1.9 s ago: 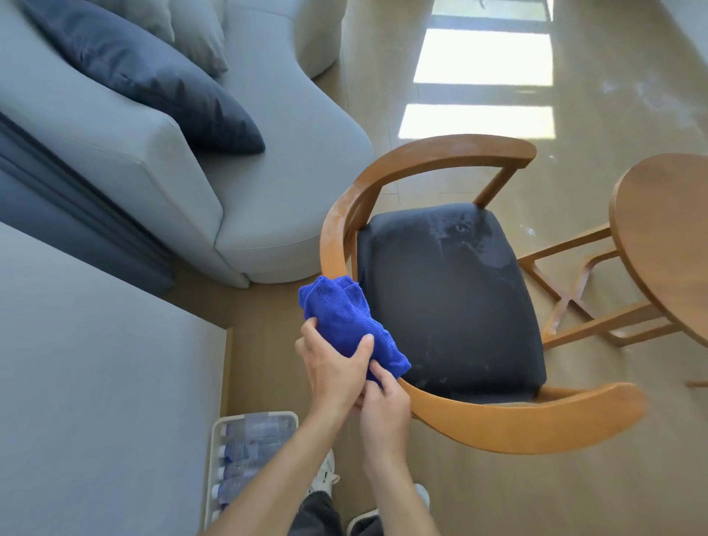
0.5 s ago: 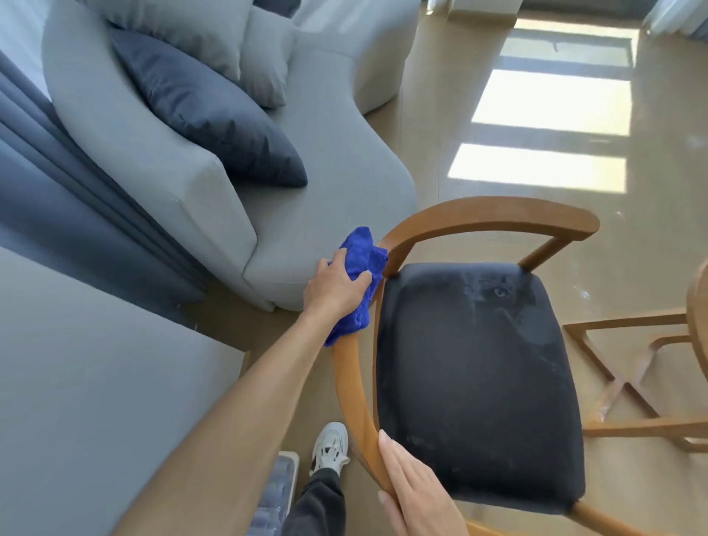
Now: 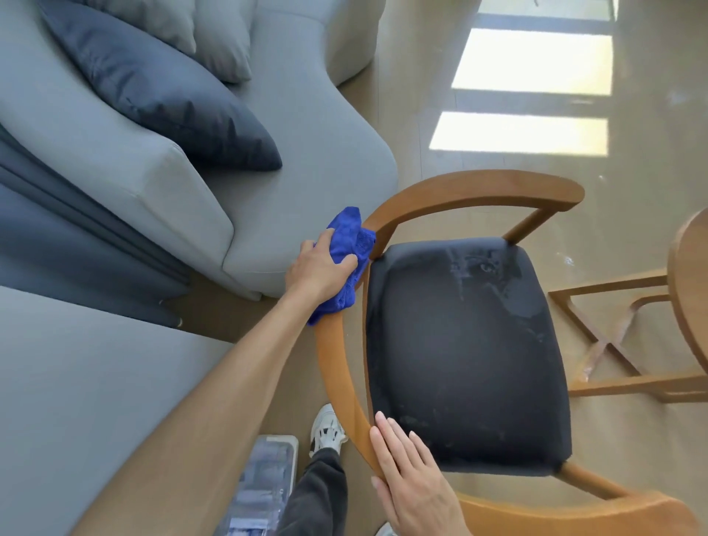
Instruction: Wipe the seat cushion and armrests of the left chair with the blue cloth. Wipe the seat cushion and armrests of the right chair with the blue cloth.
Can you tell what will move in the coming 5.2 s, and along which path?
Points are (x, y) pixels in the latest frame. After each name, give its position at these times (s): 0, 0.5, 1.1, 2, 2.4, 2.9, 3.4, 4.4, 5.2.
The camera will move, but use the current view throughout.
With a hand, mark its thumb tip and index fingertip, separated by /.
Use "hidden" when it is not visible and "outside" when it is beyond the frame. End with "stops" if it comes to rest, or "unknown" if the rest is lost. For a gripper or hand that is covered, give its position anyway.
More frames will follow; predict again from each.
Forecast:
blue cloth: (347, 256) (335, 297) (392, 205) (537, 174) (547, 176) (420, 188) (613, 279) hidden hidden
left hand: (349, 252)/(332, 229) (343, 295)/(312, 267) (393, 205)/(380, 184) (543, 172)/(547, 152) (551, 174)/(558, 157) (425, 187)/(421, 171) (611, 288)/(622, 251) unknown
right hand: (375, 470)/(376, 427) (378, 478)/(373, 432) (402, 247)/(410, 218) (548, 229)/(562, 194) (555, 223)/(567, 195) (527, 229)/(543, 206) (643, 330)/(666, 301) unknown

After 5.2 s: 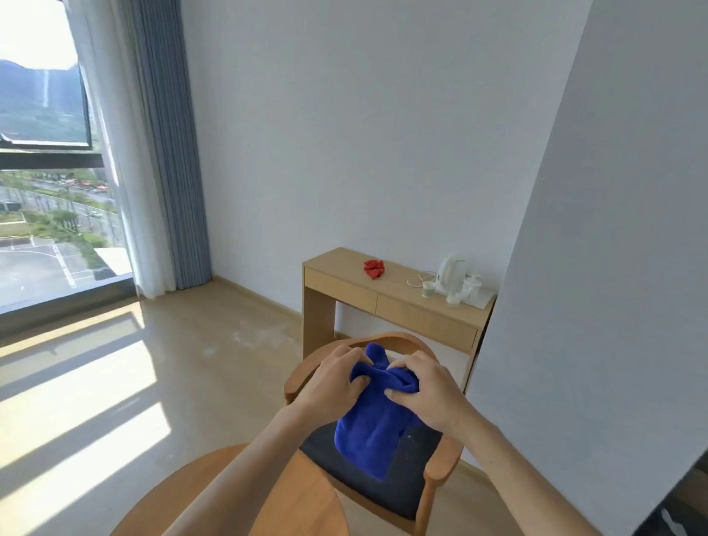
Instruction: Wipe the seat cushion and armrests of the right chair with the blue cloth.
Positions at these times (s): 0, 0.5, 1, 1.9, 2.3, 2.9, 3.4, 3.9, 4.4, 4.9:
blue cloth: (374, 414) (381, 363) (344, 344) (346, 347) (353, 358) (367, 369) (383, 362) (404, 349) (402, 360) (392, 356)
left hand: (365, 370)/(372, 365) (345, 327)/(349, 331) (326, 283)/(325, 286) (296, 297)/(287, 305) (298, 305)/(286, 316) (346, 329)/(355, 334) (349, 341)/(325, 303) (381, 324)/(383, 307) (374, 306)/(377, 301) (367, 331)/(369, 305)
right hand: (382, 390)/(382, 374) (381, 334)/(399, 337) (359, 295)/(374, 304) (381, 312)/(382, 315) (398, 313)/(406, 318) (350, 331)/(362, 337) (392, 318)/(379, 312) (436, 313)/(434, 307) (424, 308)/(428, 302) (419, 318)/(416, 306)

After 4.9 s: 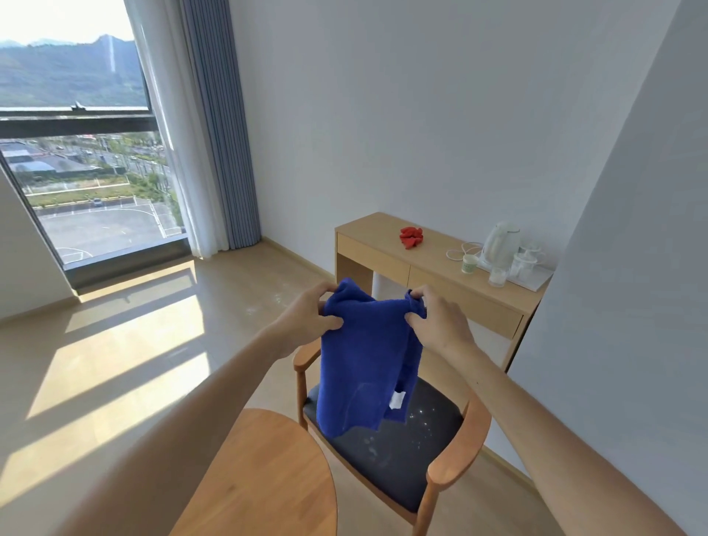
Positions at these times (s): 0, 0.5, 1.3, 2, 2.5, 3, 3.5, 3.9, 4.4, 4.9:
blue cloth: (367, 356) (364, 376) (366, 368) (365, 348) (369, 365) (378, 357) (442, 377) (462, 344) (440, 323) (408, 349)
left hand: (335, 324)/(345, 291) (341, 306)/(331, 284) (333, 330)/(338, 304) (335, 322)/(330, 317) (338, 326)/(327, 332) (359, 340)/(375, 336) (438, 335)/(435, 321) (445, 309)/(439, 301) (413, 322)/(420, 314) (397, 348)/(394, 342)
right hand: (409, 311)/(408, 294) (390, 339)/(401, 304) (401, 331)/(403, 310) (402, 327)/(398, 325) (391, 323)/(399, 328) (383, 340)/(384, 315) (440, 366)/(438, 326) (465, 363)/(461, 331) (456, 329)/(443, 319) (419, 352)/(401, 341)

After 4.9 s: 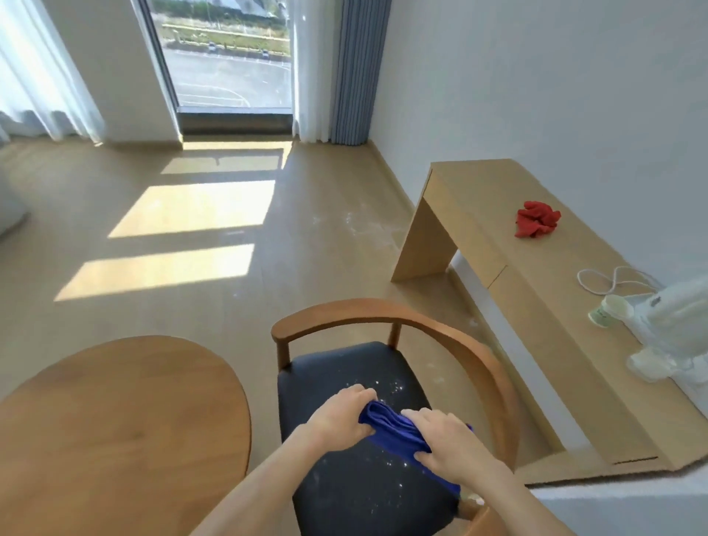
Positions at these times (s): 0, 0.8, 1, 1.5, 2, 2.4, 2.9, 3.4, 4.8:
blue cloth: (396, 433) (338, 359) (321, 358) (319, 362) (345, 423) (364, 469) (316, 361) (312, 417) (376, 395)
left hand: (375, 426)/(378, 412) (327, 370)/(323, 351) (309, 372)/(306, 350) (290, 397)/(287, 379) (285, 402)/(287, 380) (288, 407)/(286, 383) (276, 413)/(284, 392) (279, 398)/(282, 389) (298, 403)/(286, 390)
right hand: (412, 448)/(398, 408) (358, 368)/(344, 350) (341, 365)/(331, 351) (336, 366)/(313, 360) (359, 429)/(337, 428) (367, 456)/(359, 471) (336, 366)/(315, 355) (324, 422)/(305, 417) (392, 404)/(369, 389)

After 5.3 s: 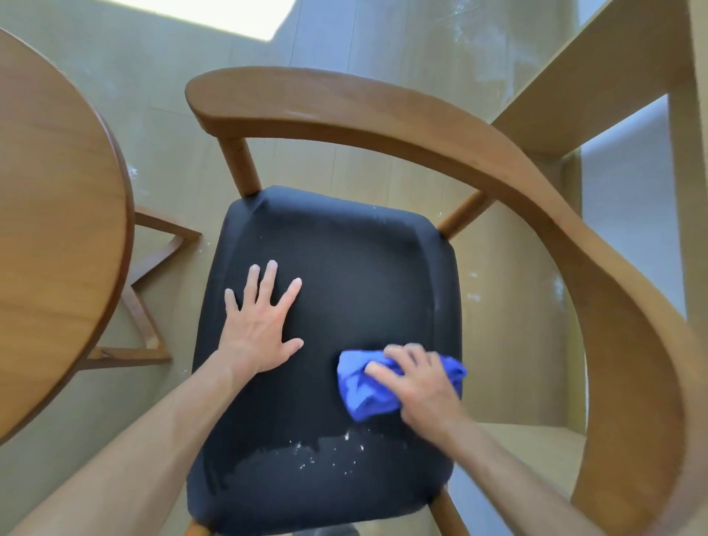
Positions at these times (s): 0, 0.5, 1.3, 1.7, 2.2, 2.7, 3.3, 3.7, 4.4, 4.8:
blue cloth: (387, 381) (427, 252) (411, 371) (452, 345) (294, 435) (455, 346) (236, 446) (357, 298) (290, 348) (238, 444)
left hand: (303, 335)/(296, 273) (303, 338)/(296, 275) (302, 338)/(296, 275) (302, 338)/(296, 276) (293, 338)/(296, 279) (260, 358)/(265, 301) (248, 355)/(265, 303) (220, 336)/(264, 300) (227, 330)/(262, 300) (237, 310)/(253, 293)
right hand: (411, 392)/(378, 370) (448, 281)/(429, 241) (432, 397)/(409, 357) (461, 394)/(464, 340) (272, 492)/(294, 413) (459, 393)/(466, 341) (259, 506)/(242, 451) (377, 328)/(364, 285) (323, 361)/(291, 341) (261, 460)/(232, 437)

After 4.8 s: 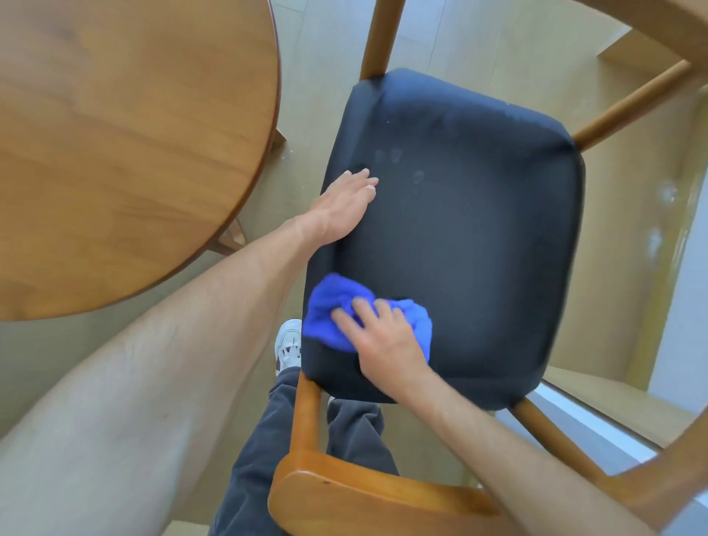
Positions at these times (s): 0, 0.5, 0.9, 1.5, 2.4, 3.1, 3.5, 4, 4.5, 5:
blue cloth: (356, 316) (411, 385) (469, 160) (412, 374) (475, 261) (487, 231) (501, 227) (473, 242) (474, 192) (475, 208)
left hand: (366, 189)/(376, 179) (365, 196)/(374, 184) (362, 188)/(373, 179) (366, 195)/(372, 180) (372, 269)/(376, 227) (436, 228)/(420, 214) (490, 191)/(452, 212) (417, 218)/(402, 181) (426, 142)/(435, 130) (406, 236)/(425, 231)
right hand: (379, 332)/(348, 310) (422, 406)/(402, 409) (484, 196)/(474, 153) (427, 388)/(406, 395) (505, 284)/(486, 244) (500, 233)/(509, 207) (494, 240)/(474, 224) (506, 190)/(504, 149) (530, 154)/(518, 145) (534, 233)/(511, 226)

